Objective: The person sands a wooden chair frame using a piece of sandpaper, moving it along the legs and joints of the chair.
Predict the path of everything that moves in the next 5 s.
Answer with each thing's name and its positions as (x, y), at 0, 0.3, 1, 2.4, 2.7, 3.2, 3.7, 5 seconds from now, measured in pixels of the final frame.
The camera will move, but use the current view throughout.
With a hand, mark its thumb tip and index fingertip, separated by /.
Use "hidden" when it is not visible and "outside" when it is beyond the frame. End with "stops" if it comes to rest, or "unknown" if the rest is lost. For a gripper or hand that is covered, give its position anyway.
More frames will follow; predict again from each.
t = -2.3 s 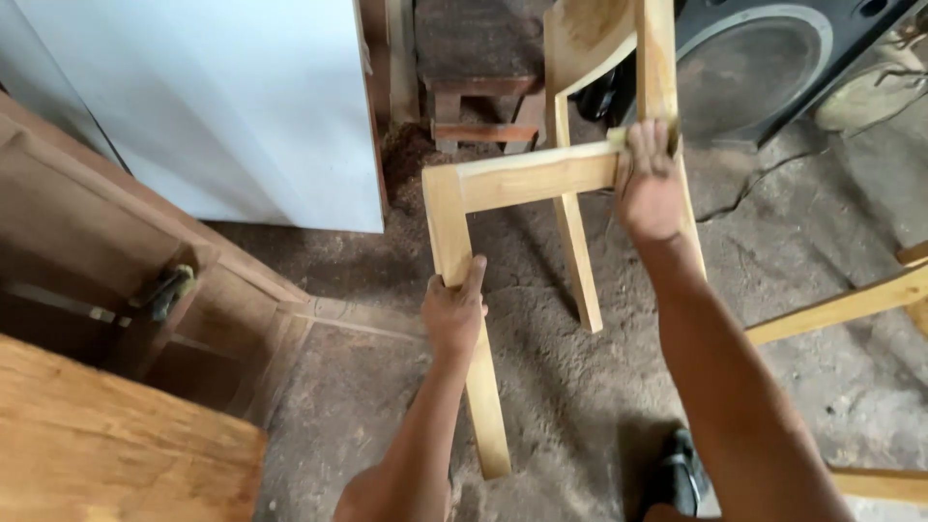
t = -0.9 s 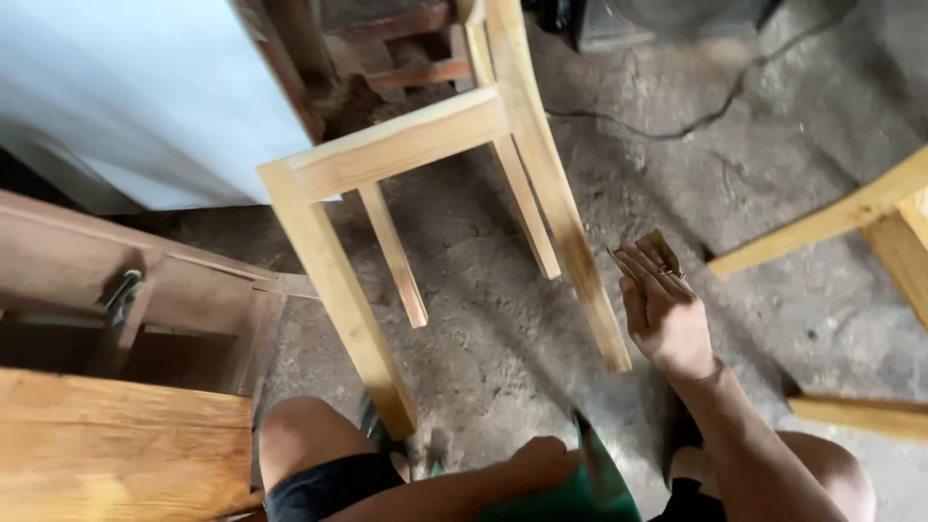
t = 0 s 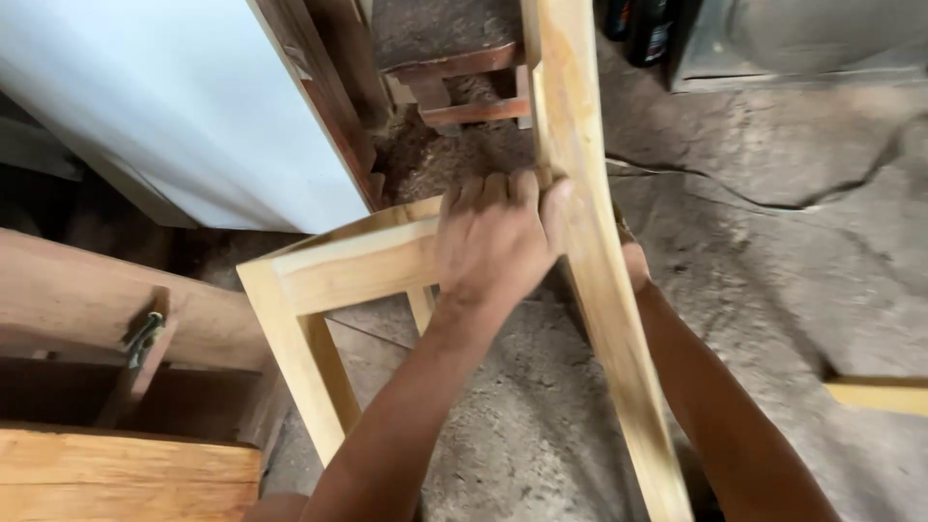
unfinished pale wooden chair frame: (428, 261) (399, 259) (423, 254) (429, 246) (436, 243) (444, 249) (446, 243) hidden
folded piece of sandpaper: (622, 229) (617, 246) (596, 324) (600, 267) (593, 203) (597, 270) (577, 182) (604, 327)
left hand: (566, 185)/(536, 193) (531, 177)/(500, 183) (497, 188)/(473, 243) (501, 188)/(468, 234) (499, 187)/(471, 252) (497, 187)/(469, 249) (498, 186)/(476, 242) unknown
right hand: (598, 251)/(598, 248) (634, 293)/(639, 294) (575, 332)/(578, 299) (574, 274)/(577, 235) (563, 220)/(561, 181) (558, 254)/(561, 216) (554, 203)/(567, 172) (601, 389)/(590, 358)

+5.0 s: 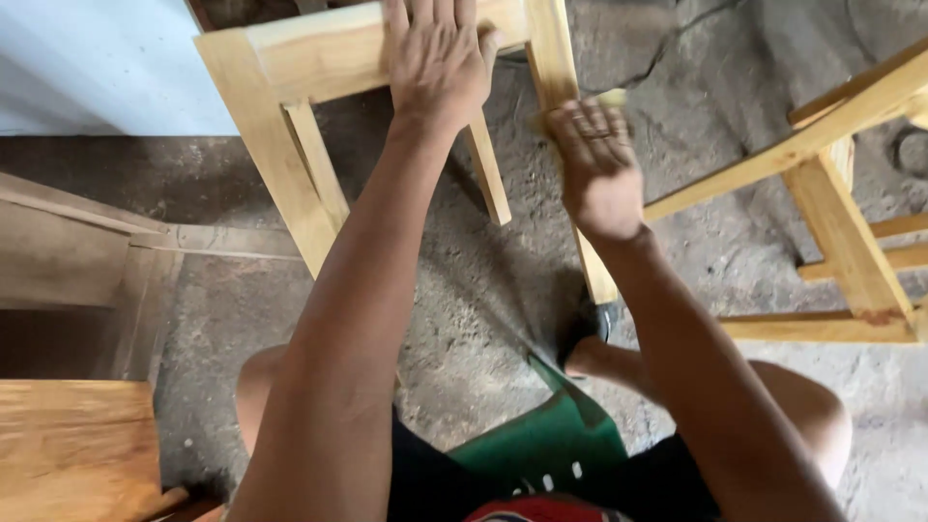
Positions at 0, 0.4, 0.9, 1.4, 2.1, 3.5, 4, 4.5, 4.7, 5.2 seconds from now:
unfinished pale wooden chair frame: hidden (418, 73) (418, 73) (418, 73) (379, 94) (384, 76) (409, 69) (414, 57) (401, 68) (399, 71)
folded piece of sandpaper: (583, 112) (607, 203) (631, 292) (625, 320) (579, 310) (538, 178) (559, 250) (543, 139) (541, 168) (519, 93)
right hand: (579, 166)/(572, 141) (619, 375)/(618, 346) (645, 293)/(640, 302) (622, 287)/(619, 287) (576, 226)/(579, 211) (584, 212)/(565, 221) (595, 209)/(576, 225) (601, 213)/(578, 224) (594, 214)/(573, 228) (588, 211)/(567, 218)

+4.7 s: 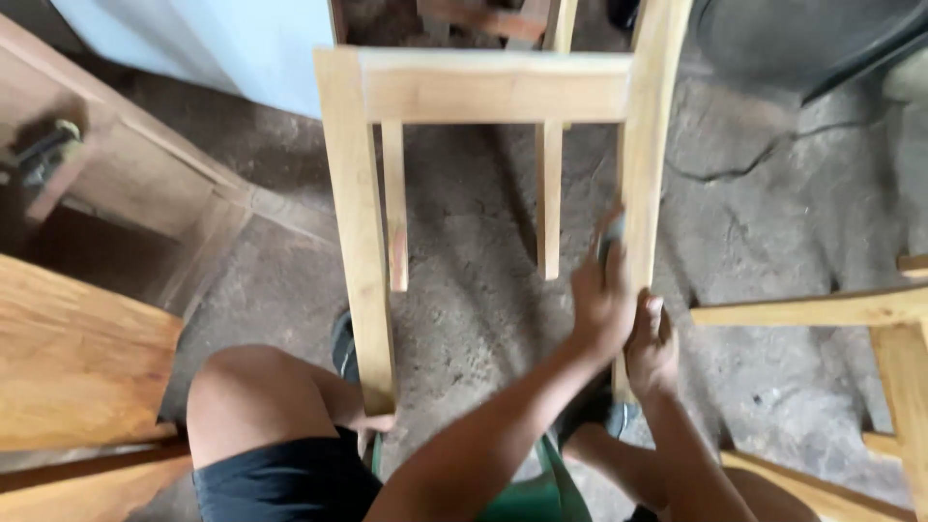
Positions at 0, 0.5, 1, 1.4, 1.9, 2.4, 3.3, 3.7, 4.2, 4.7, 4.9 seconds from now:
unfinished pale wooden chair frame: (500, 94) (500, 97) (493, 101) (501, 102) (507, 99) (498, 93) (502, 119) (509, 113) (501, 111) (498, 112) (504, 119)
folded piece of sandpaper: (610, 239) (613, 153) (611, 265) (635, 288) (626, 198) (632, 178) (634, 297) (634, 281) (631, 174) (639, 213) (643, 172)
left hand: (618, 215)/(627, 198) (622, 191)/(632, 208) (650, 273)/(653, 237) (650, 287)/(660, 250) (630, 235)/(651, 195) (618, 227)/(644, 195) (632, 309)/(664, 279) (647, 279)/(665, 242) (628, 227)/(639, 192) (648, 232)/(657, 181) (632, 222)/(650, 177)
right hand: (658, 302)/(631, 307) (652, 298)/(628, 294) (652, 301)/(622, 315) (656, 300)/(630, 310) (650, 299)/(620, 314) (653, 297)/(622, 316) (655, 308)/(627, 318) (655, 303)/(627, 315) (651, 308)/(618, 325) (655, 310)/(624, 321) (652, 313)/(625, 323)

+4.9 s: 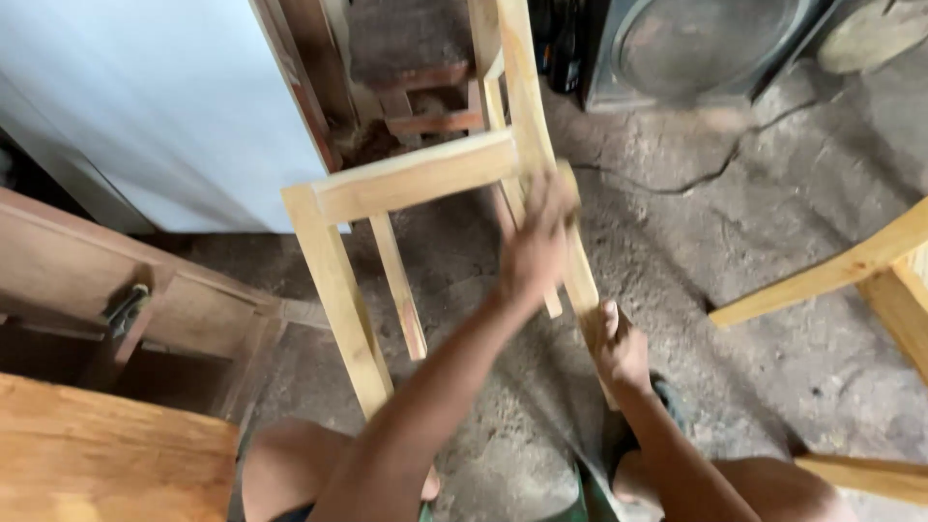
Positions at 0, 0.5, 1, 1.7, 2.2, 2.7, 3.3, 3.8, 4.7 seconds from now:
folded piece of sandpaper: (557, 188) (531, 106) (608, 396) (627, 440) (648, 367) (644, 362) (633, 344) (656, 390) (642, 331)
left hand: (563, 231)/(563, 191) (545, 131)/(530, 86) (623, 426)/(633, 397) (586, 379)/(582, 379) (588, 182)/(542, 173) (587, 177)/(547, 172) (592, 188)/(552, 179) stops
right hand: (607, 304)/(596, 319) (608, 301)/(598, 318) (730, 317)/(680, 314) (630, 437)/(640, 425) (622, 347)/(635, 350) (623, 344)/(637, 347) (611, 334)/(622, 333) (625, 355)/(641, 360) (622, 329)/(627, 333)

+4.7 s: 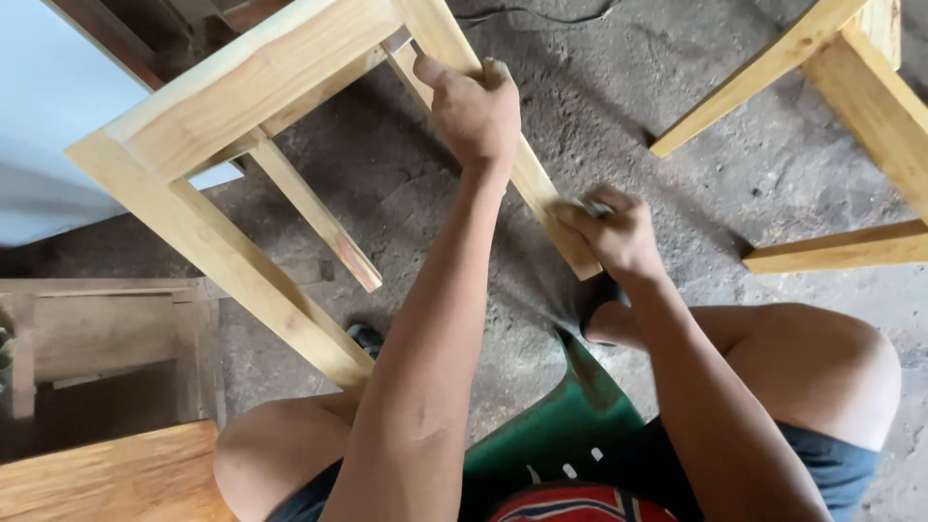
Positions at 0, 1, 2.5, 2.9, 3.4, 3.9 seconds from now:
unfinished pale wooden chair frame: (283, 90) (265, 87) (250, 100) (254, 102) (282, 98) (282, 98)
folded piece of sandpaper: (589, 210) (604, 214) (592, 224) (596, 222) (628, 248) (519, 278)
left hand: (491, 58)/(445, 62) (489, 54)/(447, 54) (484, 45)/(428, 48) (477, 34)/(416, 31) (609, 313)/(580, 267) (547, 285)/(547, 276)
right hand: (568, 215)/(574, 217) (594, 230)/(609, 224) (577, 216)/(593, 226) (569, 212)/(579, 212) (626, 237)/(640, 233) (564, 170)/(562, 188)

